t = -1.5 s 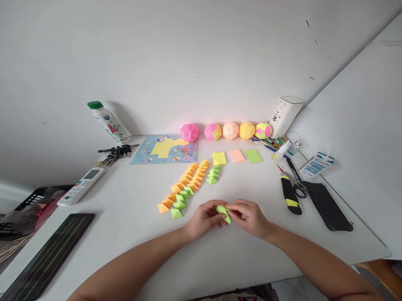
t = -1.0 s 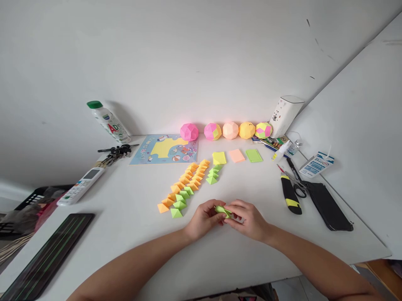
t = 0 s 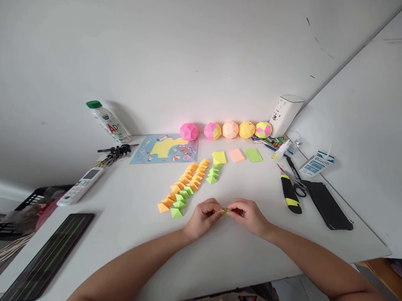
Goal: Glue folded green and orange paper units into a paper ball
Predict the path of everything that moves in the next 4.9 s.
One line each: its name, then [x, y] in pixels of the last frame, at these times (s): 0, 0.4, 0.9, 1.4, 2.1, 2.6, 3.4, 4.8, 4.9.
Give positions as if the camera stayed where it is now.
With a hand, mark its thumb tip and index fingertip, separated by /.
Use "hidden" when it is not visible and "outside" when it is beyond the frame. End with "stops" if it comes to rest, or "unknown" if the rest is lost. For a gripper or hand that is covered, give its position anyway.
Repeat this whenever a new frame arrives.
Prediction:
folded green paper unit: [225, 212] [225, 213] [225, 216] [227, 211] [229, 198] [220, 201] [222, 204] [222, 209] [222, 209]
left hand: [224, 211]/[226, 215] [224, 210]/[225, 215] [226, 211]/[223, 218] [222, 205]/[220, 210] [219, 197]/[215, 212] [222, 196]/[221, 208] [221, 198]/[218, 211] stops
right hand: [229, 212]/[228, 215] [228, 212]/[228, 216] [228, 215]/[233, 222] [233, 210]/[238, 217] [234, 198]/[238, 207] [232, 205]/[223, 206] [227, 213]/[226, 202] [226, 214]/[224, 212] [226, 217]/[223, 213]

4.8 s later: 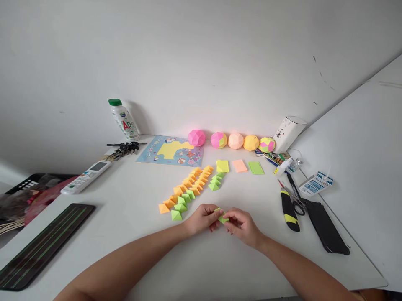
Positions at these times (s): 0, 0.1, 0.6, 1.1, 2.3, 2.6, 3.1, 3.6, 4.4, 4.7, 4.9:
left hand: [225, 210]/[219, 221] [224, 208]/[218, 220] [225, 211]/[218, 221] [225, 214]/[223, 225] [222, 222]/[228, 212] [222, 221]/[228, 211] [221, 221]/[228, 211] [223, 227]/[227, 227] [229, 221]/[217, 224] stops
right hand: [225, 223]/[224, 220] [225, 226]/[222, 221] [227, 223]/[218, 225] [228, 221]/[221, 224] [224, 221]/[224, 220] [224, 222]/[224, 222] [225, 221]/[224, 221] [223, 221]/[228, 225] [226, 224]/[233, 226] stops

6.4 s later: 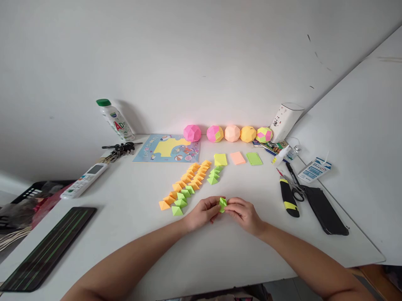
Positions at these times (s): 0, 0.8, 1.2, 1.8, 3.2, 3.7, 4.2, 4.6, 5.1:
left hand: [224, 205]/[228, 201] [226, 211]/[230, 209] [226, 213]/[230, 202] [224, 213]/[228, 204] [224, 203]/[219, 210] [224, 206]/[220, 212] [225, 207]/[221, 218] [224, 209]/[220, 220] [226, 213]/[220, 221]
right hand: [228, 210]/[223, 212] [226, 209]/[227, 209] [225, 214]/[226, 199] [227, 218]/[225, 201] [227, 214]/[225, 215] [227, 215]/[223, 218] [228, 210]/[226, 213] [227, 210]/[228, 213] [225, 212]/[231, 210]

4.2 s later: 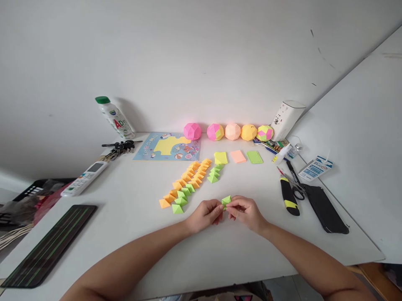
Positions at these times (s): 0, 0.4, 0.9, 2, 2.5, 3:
left hand: [226, 205]/[221, 216] [225, 207]/[220, 218] [227, 211]/[221, 219] [220, 197]/[218, 206] [222, 205]/[226, 201] [234, 267]/[243, 223]
right hand: [228, 208]/[227, 211] [228, 209]/[228, 211] [226, 210]/[232, 208] [230, 205]/[228, 208] [232, 199]/[230, 201] [232, 195]/[232, 198]

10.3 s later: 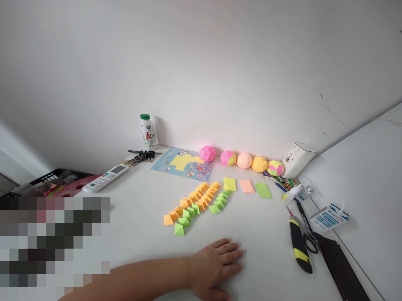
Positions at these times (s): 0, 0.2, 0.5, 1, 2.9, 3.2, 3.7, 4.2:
folded green paper unit: [214, 209] [214, 209] [214, 209] [214, 209] [214, 209] [218, 210] [214, 236] [218, 253]

